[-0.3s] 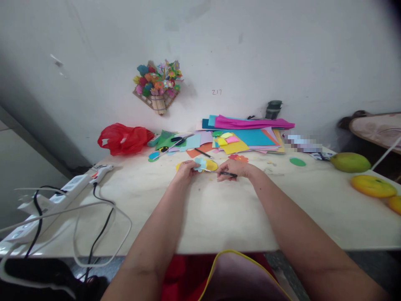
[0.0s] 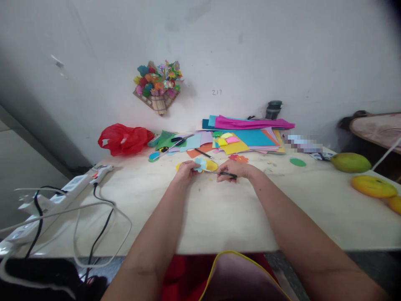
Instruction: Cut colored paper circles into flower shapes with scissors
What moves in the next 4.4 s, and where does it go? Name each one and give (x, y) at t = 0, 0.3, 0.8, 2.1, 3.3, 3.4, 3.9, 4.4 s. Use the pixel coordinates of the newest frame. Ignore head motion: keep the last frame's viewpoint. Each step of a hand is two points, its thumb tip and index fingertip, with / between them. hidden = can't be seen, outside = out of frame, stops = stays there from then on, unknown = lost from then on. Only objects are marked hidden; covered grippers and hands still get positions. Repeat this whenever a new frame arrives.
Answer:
light blue paper flower: (200, 165) (200, 165) (193, 159) (203, 160) (196, 159) (196, 159) (196, 162) (201, 165)
black-handled scissors: (222, 173) (222, 174) (226, 173) (214, 173) (218, 164) (225, 160) (234, 169) (227, 173)
left hand: (200, 165)/(197, 166) (199, 165)/(197, 165) (193, 160)/(190, 160) (204, 161)/(201, 160) (197, 160)/(194, 160) (196, 160)/(193, 160) (196, 163)/(195, 162) (201, 166)/(198, 166)
right hand: (216, 182)/(219, 180) (216, 183)/(219, 179) (222, 182)/(225, 179) (208, 165)/(208, 165) (222, 170)/(220, 162) (222, 166)/(221, 160) (232, 175)/(232, 176) (226, 180)/(226, 179)

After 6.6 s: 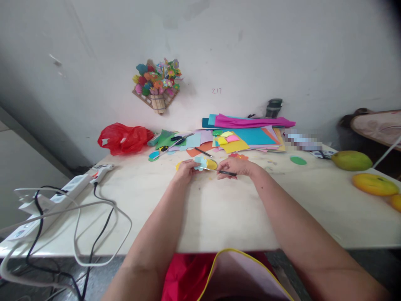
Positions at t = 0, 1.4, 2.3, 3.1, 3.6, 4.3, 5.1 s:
right hand: (217, 178)/(219, 176) (216, 175)/(215, 173) (208, 163)/(206, 163) (208, 162)/(208, 162) (210, 162)/(209, 162) (211, 163)/(210, 163) (217, 171)/(217, 167)

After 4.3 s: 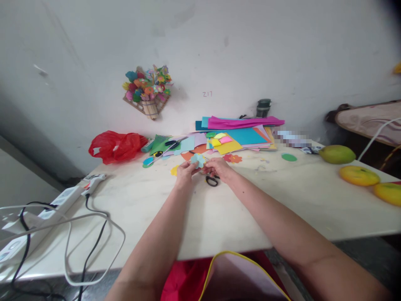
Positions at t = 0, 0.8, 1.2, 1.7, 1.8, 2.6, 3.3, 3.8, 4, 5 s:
light blue paper flower: (197, 161) (191, 161) (188, 159) (192, 163) (196, 164) stops
black-handled scissors: (209, 177) (209, 177) (207, 174) (213, 159) (212, 158) (211, 160) (211, 173) stops
left hand: (199, 162)/(196, 163) (192, 162)/(190, 163) (189, 161)/(188, 161) (193, 163)/(192, 163) (197, 165)/(195, 164) (200, 166)/(199, 166) stops
right hand: (205, 166)/(205, 166) (211, 173)/(212, 169) (211, 177)/(207, 170) (206, 159)/(209, 155) (204, 159)/(208, 155) (203, 158)/(205, 155) (205, 160)/(207, 167) (202, 163)/(206, 169) stops

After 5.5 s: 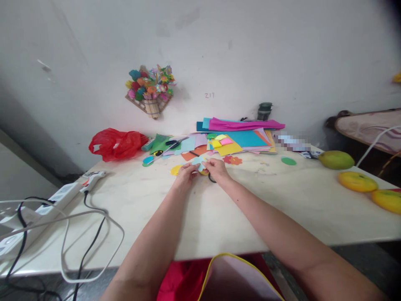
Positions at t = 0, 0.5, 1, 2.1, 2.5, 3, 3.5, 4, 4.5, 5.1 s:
light blue paper flower: (199, 165) (193, 162) (189, 161) stops
black-handled scissors: (210, 176) (210, 172) (213, 163) (204, 168) stops
left hand: (199, 164)/(197, 165) (193, 162)/(190, 166) (189, 161)/(187, 164) stops
right hand: (202, 162)/(206, 168) (213, 174)/(214, 169) (214, 169)/(213, 164) (198, 172)/(203, 174) (198, 172)/(202, 173) (199, 174)/(202, 173) stops

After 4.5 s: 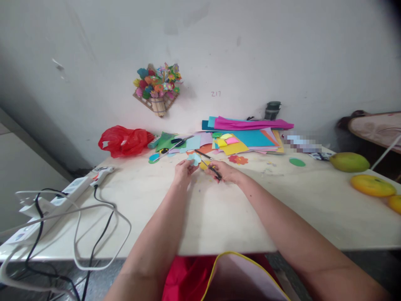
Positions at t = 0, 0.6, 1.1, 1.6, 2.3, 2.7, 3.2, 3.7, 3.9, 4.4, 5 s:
light blue paper flower: (194, 161) (195, 161) (195, 161) (197, 160) (205, 160) (207, 161) (207, 171) (203, 165) (202, 165) stops
black-handled scissors: (211, 167) (211, 168) (211, 167) (211, 166) (219, 155) (219, 155) (216, 163) (219, 160) (220, 165) stops
left hand: (194, 160)/(191, 162) (194, 161)/(191, 162) (194, 162)/(193, 161) (195, 161)/(193, 159) (205, 162)/(203, 162) (208, 162)/(204, 163) (209, 167)/(204, 169) (204, 163)/(200, 166) (203, 163)/(200, 165) (203, 164)/(201, 166) (205, 166)/(202, 168)
right hand: (203, 173)/(208, 172) (204, 174)/(209, 172) (206, 172)/(210, 172) (206, 169)/(210, 171) (210, 160)/(216, 155) (212, 160)/(216, 153) (212, 168)/(211, 160) (214, 164)/(216, 165) (216, 171)/(216, 171) (217, 175)/(217, 174) (217, 175)/(217, 175)

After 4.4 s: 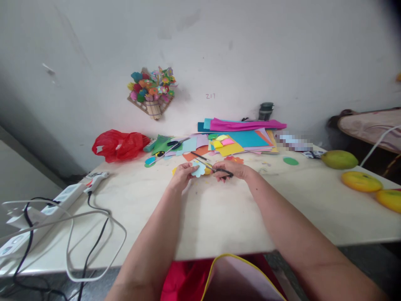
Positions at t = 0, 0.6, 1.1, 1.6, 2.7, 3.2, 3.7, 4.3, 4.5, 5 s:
black-handled scissors: (216, 168) (215, 170) (214, 169) (212, 167) (209, 165) stops
right hand: (213, 176)/(213, 175) (213, 177)/(213, 177) (212, 177)/(214, 178) (209, 173)/(211, 175) (205, 169)/(207, 173) (202, 169)/(204, 172) (201, 169)/(203, 171) (200, 169)/(203, 170) (200, 170)/(203, 170) (202, 173)/(204, 171)

